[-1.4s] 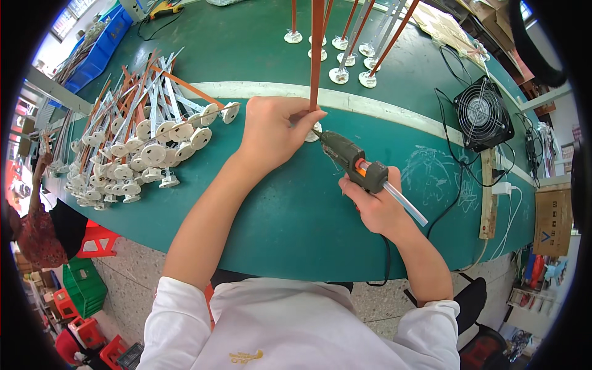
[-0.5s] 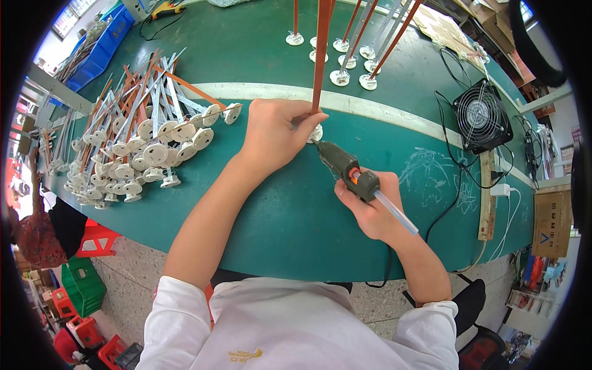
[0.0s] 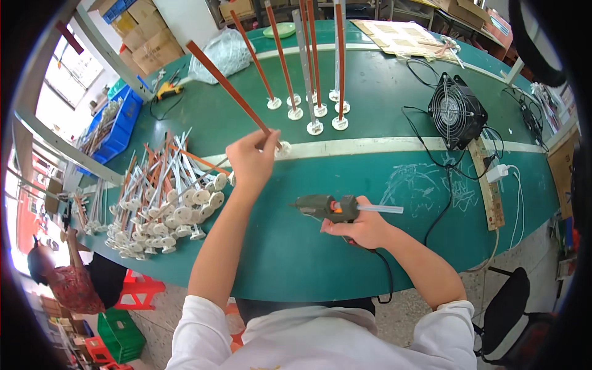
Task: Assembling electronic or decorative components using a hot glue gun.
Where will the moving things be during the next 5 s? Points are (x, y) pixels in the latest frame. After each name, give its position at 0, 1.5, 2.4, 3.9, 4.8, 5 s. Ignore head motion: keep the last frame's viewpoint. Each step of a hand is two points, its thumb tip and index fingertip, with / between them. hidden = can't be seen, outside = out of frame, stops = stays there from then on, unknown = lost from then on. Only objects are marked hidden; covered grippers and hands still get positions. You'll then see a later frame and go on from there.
dark green hot glue gun: (329, 208) (335, 195) (370, 172) (339, 221) (326, 219) (324, 219)
orange-backed LED strip with round white base: (239, 99) (284, 116) stops
orange-backed LED strip with round white base: hidden (156, 189) (221, 139) (298, 138) (276, 139) (275, 138)
left hand: (280, 134)/(276, 133) (166, 214)/(163, 206) (285, 168)/(284, 161) (303, 177)/(303, 172) (297, 176)/(295, 169) (298, 176)/(295, 169)
right hand: (330, 230)/(331, 227) (338, 213)/(330, 206) (361, 189)/(354, 180) (350, 235)/(351, 225) (330, 237)/(347, 225) (337, 233)/(346, 228)

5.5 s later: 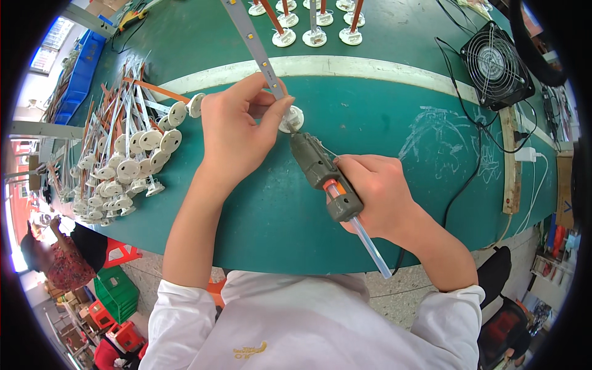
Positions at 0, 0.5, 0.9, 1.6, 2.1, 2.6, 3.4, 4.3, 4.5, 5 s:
dark green hot glue gun: (323, 173) (321, 169) (323, 167) (327, 165) (340, 151) (339, 159) stops
orange-backed LED strip with round white base: (255, 46) (247, 50) (246, 47) (257, 27) (168, 49) (181, 45) (251, 58) stops
right hand: (338, 192)/(342, 177) (335, 191)/(350, 183) (337, 187)/(352, 182) (344, 189)/(352, 182) (344, 172)/(356, 169) (343, 180)/(354, 175) (341, 181)/(348, 179) stops

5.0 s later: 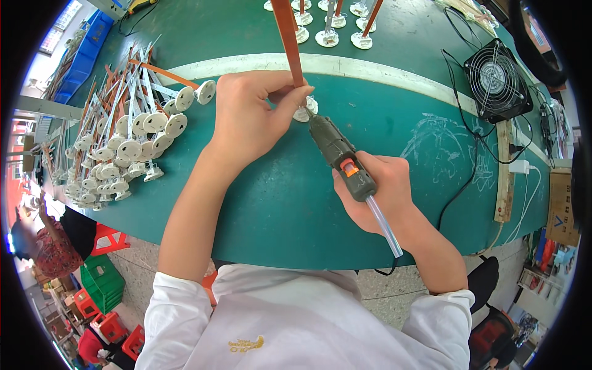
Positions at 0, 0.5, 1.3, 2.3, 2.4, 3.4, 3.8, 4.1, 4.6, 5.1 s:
dark green hot glue gun: (340, 155) (339, 154) (334, 157) (360, 121) (357, 123) (364, 128) (359, 126) (355, 127) (353, 137) (343, 162)
orange-backed LED strip with round white base: (290, 42) (286, 34) (281, 26) outside outside outside stops
orange-backed LED strip with round white base: hidden hidden hidden hidden hidden hidden hidden (92, 101) (138, 9) (216, 46)
left hand: (305, 90)/(304, 85) (305, 89)/(304, 84) (304, 91)/(302, 88) (245, 1)/(239, 6) outside/(244, 5) (118, 108)/(111, 109) (120, 116)/(114, 117) (79, 134)/(78, 132) (216, 96)/(220, 77) (287, 99)/(288, 97)
right hand: (343, 175)/(353, 177) (342, 175)/(353, 176) (341, 177)/(351, 175) (351, 142)/(360, 146) (350, 144)/(359, 146) (353, 147)/(359, 150) (353, 146)/(358, 148) (351, 145)/(356, 148) (351, 156)/(360, 157) (347, 186)/(360, 182)

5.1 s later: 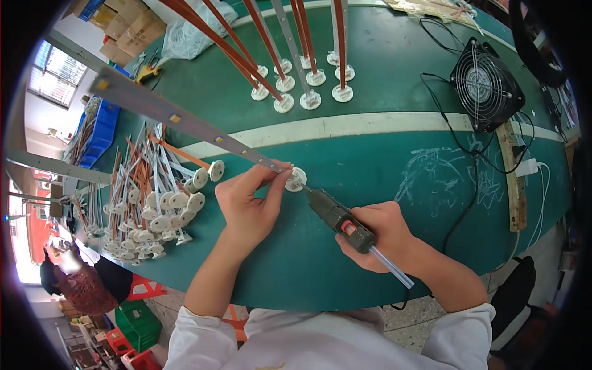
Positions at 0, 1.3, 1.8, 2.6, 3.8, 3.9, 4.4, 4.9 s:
dark green hot glue gun: (339, 219) (326, 223) (327, 225) (326, 221) (333, 217) (330, 216) (353, 189) (342, 210)
orange-backed LED strip with round white base: (213, 136) (220, 128) (231, 118) (232, 122) (239, 107) (245, 108) (201, 114) (195, 167)
left hand: (282, 172)/(282, 170) (286, 170)/(285, 165) (286, 168)/(285, 166) (286, 168)/(284, 165) (289, 169)/(288, 163) (288, 168)/(289, 164) (257, 161)/(264, 158) (270, 180)/(275, 184)
right hand: (344, 239)/(355, 235) (334, 240)/(347, 239) (335, 240)/(343, 237) (334, 242)/(345, 238) (337, 238)/(347, 234) (337, 234)/(344, 231) (344, 219)/(343, 220) (341, 236)/(339, 230)

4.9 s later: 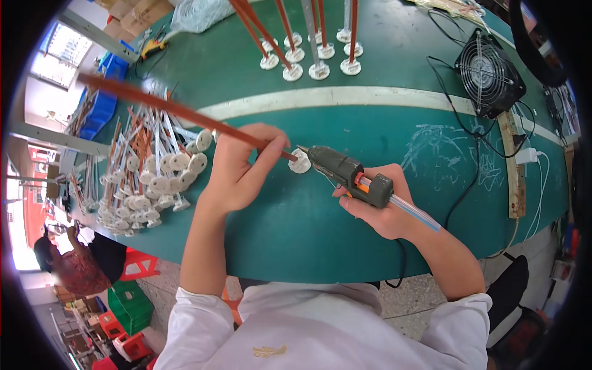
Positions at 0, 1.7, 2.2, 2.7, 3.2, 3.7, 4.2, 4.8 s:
dark green hot glue gun: (348, 175) (343, 192) (344, 190) (343, 191) (382, 140) (365, 143) (363, 142) (359, 144)
orange-backed LED strip with round white base: (204, 121) (279, 98) (275, 96) (270, 94) (176, 66) (213, 33) (202, 34) (169, 38)
left hand: (279, 137)/(283, 143) (300, 139)/(293, 134) (297, 137)/(292, 135) (298, 140)/(292, 138) (239, 84)/(236, 85) (239, 59)/(233, 59) (236, 61)/(230, 63) (218, 62)/(212, 66)
right hand: (347, 202)/(344, 196) (344, 210)/(353, 210) (344, 208)/(353, 208) (346, 211)/(357, 208) (370, 159)/(368, 159) (359, 163)/(368, 168) stops

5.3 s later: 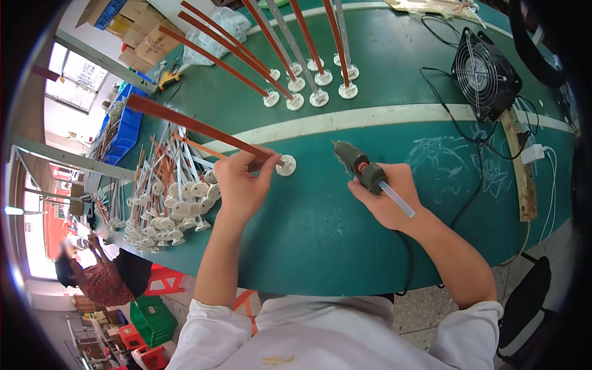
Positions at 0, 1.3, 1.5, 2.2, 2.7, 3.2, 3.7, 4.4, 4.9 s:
dark green hot glue gun: (358, 166) (356, 168) (356, 168) (355, 168) (358, 166) (369, 168) (376, 166) (376, 167) (372, 168)
orange-backed LED strip with round white base: (208, 131) (192, 144) (184, 153) (196, 148) (204, 149) (261, 128) (274, 139) (272, 137) (255, 130)
left hand: (277, 155)/(275, 153) (265, 159)/(266, 160) (259, 159)/(267, 154) (236, 177)/(264, 168) (274, 167)/(279, 166) (281, 153)/(281, 142) (281, 152)/(280, 139) (278, 145)/(279, 134) (268, 143)/(268, 131)

